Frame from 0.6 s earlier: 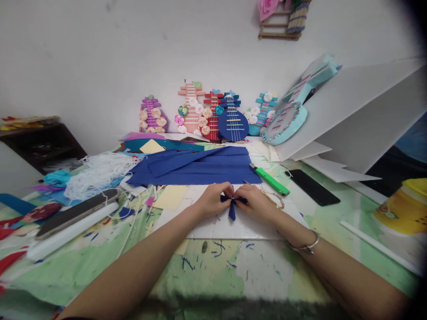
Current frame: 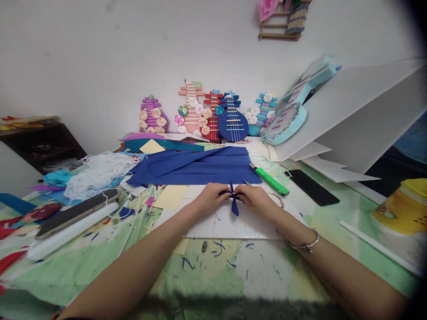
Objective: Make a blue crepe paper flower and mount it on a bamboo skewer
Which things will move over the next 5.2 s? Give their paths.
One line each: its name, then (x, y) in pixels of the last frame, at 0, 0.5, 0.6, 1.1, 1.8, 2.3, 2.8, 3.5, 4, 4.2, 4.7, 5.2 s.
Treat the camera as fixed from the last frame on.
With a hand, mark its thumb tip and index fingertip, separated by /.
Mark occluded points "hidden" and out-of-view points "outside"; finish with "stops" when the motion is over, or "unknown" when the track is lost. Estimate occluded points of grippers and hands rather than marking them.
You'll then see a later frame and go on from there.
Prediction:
blue crepe paper flower: (234, 196) (233, 195) (232, 192) (226, 187) (213, 157) (204, 127) (204, 108) (165, 141) (141, 154) (143, 154) (143, 158) (154, 163)
green utility knife: (270, 180) (270, 180) (270, 180) (284, 170) (297, 183) stops
gold-handled scissors: (268, 196) (268, 196) (268, 196) (268, 196) (266, 198) (278, 202) stops
large blue crepe paper sheet: (199, 165) (199, 165) (199, 165) (199, 165) (201, 159) (206, 140) (208, 140) (199, 194) (196, 178) (212, 165) stops
left hand: (229, 194)/(231, 198) (226, 194)/(229, 198) (225, 190)/(227, 196) (220, 187)/(224, 190) (212, 157)/(213, 160) (203, 125)/(200, 131) (201, 111)/(200, 116) (162, 143)/(164, 141) (138, 158)/(142, 155) (138, 157)/(142, 154) (135, 158)/(143, 157) (145, 164)/(153, 163)
right hand: (239, 196)/(234, 196) (238, 195)/(235, 196) (249, 182)/(247, 182) (289, 178)/(285, 168) (259, 195)/(259, 191) (266, 192)/(272, 194) unknown

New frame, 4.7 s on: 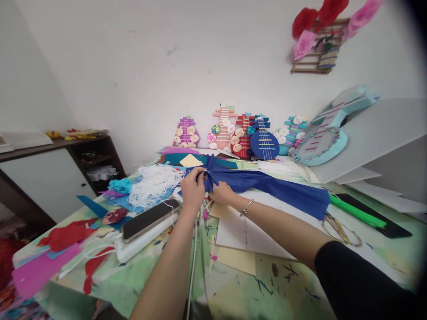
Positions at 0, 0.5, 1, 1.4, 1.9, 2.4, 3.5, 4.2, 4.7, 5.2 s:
blue crepe paper flower: (208, 173) (218, 178) (253, 191) (297, 202) (297, 211) (299, 217) (286, 220) (280, 222) stops
bamboo skewer: hidden hidden (283, 190) (315, 183) (312, 180) (305, 181) (280, 211) (276, 220) (275, 222) (271, 222)
left hand: (202, 173)/(207, 172) (210, 179)/(216, 179) (248, 190)/(251, 188) (291, 204)/(293, 212) (290, 213)/(287, 221) (293, 219)/(290, 231) (283, 220)/(284, 220) (276, 223)/(273, 220) (277, 221)/(277, 217) (268, 217)/(270, 219)
right hand: (210, 195)/(212, 191) (211, 185)/(211, 184) (304, 216)/(296, 205) (308, 218)/(299, 191) (303, 215)/(299, 205) (301, 217)/(298, 214) (291, 222)/(287, 217) (293, 223)/(286, 221) (295, 221)/(286, 222) (298, 219)/(292, 224)

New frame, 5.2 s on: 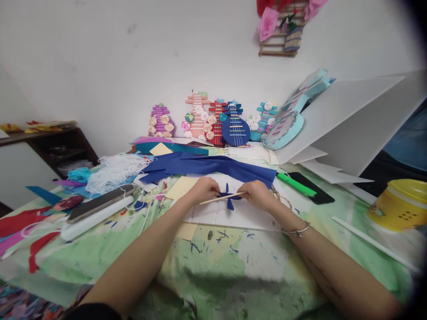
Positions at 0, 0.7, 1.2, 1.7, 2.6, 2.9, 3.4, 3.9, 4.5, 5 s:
bamboo skewer: (222, 198) (239, 167) (232, 164) (234, 165) (232, 169) (233, 169) (233, 169) (233, 168) (236, 167) (230, 172)
left hand: (218, 194)/(220, 196) (226, 187)/(226, 185) (231, 194)/(230, 187) (229, 192)/(228, 187) (233, 192)/(232, 182) stops
right hand: (244, 194)/(239, 198) (246, 185)/(242, 166) (241, 182)/(242, 177) (243, 180)/(244, 178) (233, 195)/(235, 191) (232, 194)/(234, 190) (233, 194)/(234, 190) (232, 194)/(234, 191) (233, 192)/(235, 187) (231, 195)/(236, 192)

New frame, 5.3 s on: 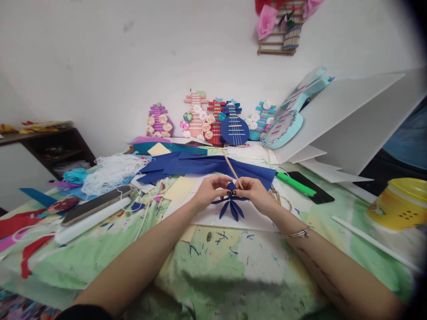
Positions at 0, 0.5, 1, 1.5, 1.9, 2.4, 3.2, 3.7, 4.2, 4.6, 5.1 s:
blue crepe paper flower: (231, 199) (232, 199) (233, 200) (231, 200) (229, 201) (229, 199) (229, 198) (224, 195) stops
bamboo skewer: (232, 170) (231, 171) (230, 172) (229, 173) (226, 175) (226, 175) (228, 173) (229, 179) stops
left hand: (232, 194)/(232, 182) (230, 192)/(229, 181) (232, 194)/(229, 185) (232, 195)/(231, 183) (231, 197)/(231, 185) (230, 194)/(230, 184) (229, 195)/(229, 183) (227, 187)/(227, 183) stops
right hand: (232, 193)/(237, 190) (232, 191)/(238, 191) (232, 193)/(236, 190) (231, 193)/(236, 192) (230, 194)/(235, 194) (230, 195)/(232, 191) (230, 194)/(233, 189) (244, 183)/(240, 185) stops

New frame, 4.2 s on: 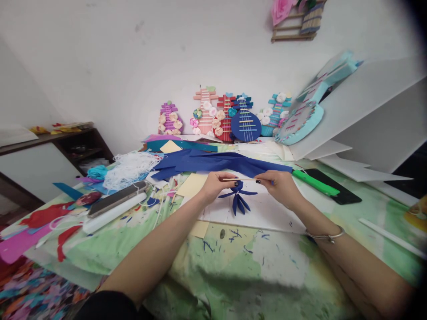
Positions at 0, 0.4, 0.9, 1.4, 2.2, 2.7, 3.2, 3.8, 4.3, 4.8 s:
bamboo skewer: (242, 180) (242, 177) (241, 178) (241, 178) (246, 179) (250, 178) (256, 183) (262, 180) stops
left hand: (239, 185)/(238, 179) (239, 185)/(237, 176) (238, 184)/(236, 176) (238, 184)/(236, 177) (238, 180)/(236, 176) (241, 181)/(236, 174) (245, 187)/(244, 178) (242, 185)/(245, 181) (244, 182)/(246, 184) (246, 185)/(246, 188)
right hand: (261, 179)/(253, 180) (259, 178)/(254, 179) (258, 178)/(253, 179) (258, 178)/(253, 179) (259, 178)/(257, 180) (256, 179)/(257, 182) (248, 181)/(256, 188) (250, 180)/(256, 186) (248, 181)/(253, 184) (248, 183)/(253, 186)

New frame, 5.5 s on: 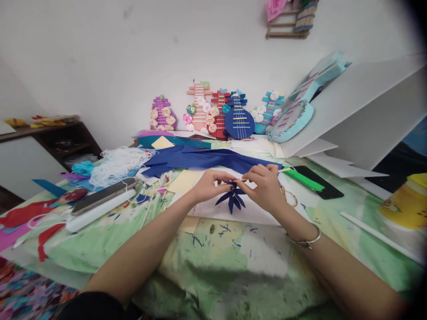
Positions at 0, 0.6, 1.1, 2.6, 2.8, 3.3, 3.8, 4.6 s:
left hand: (236, 186)/(239, 183) (232, 184)/(239, 184) (231, 185)/(234, 185) (233, 187)/(237, 188) (234, 194)/(238, 185) (233, 180)/(229, 180) (234, 184)/(229, 175) (233, 187)/(232, 191)

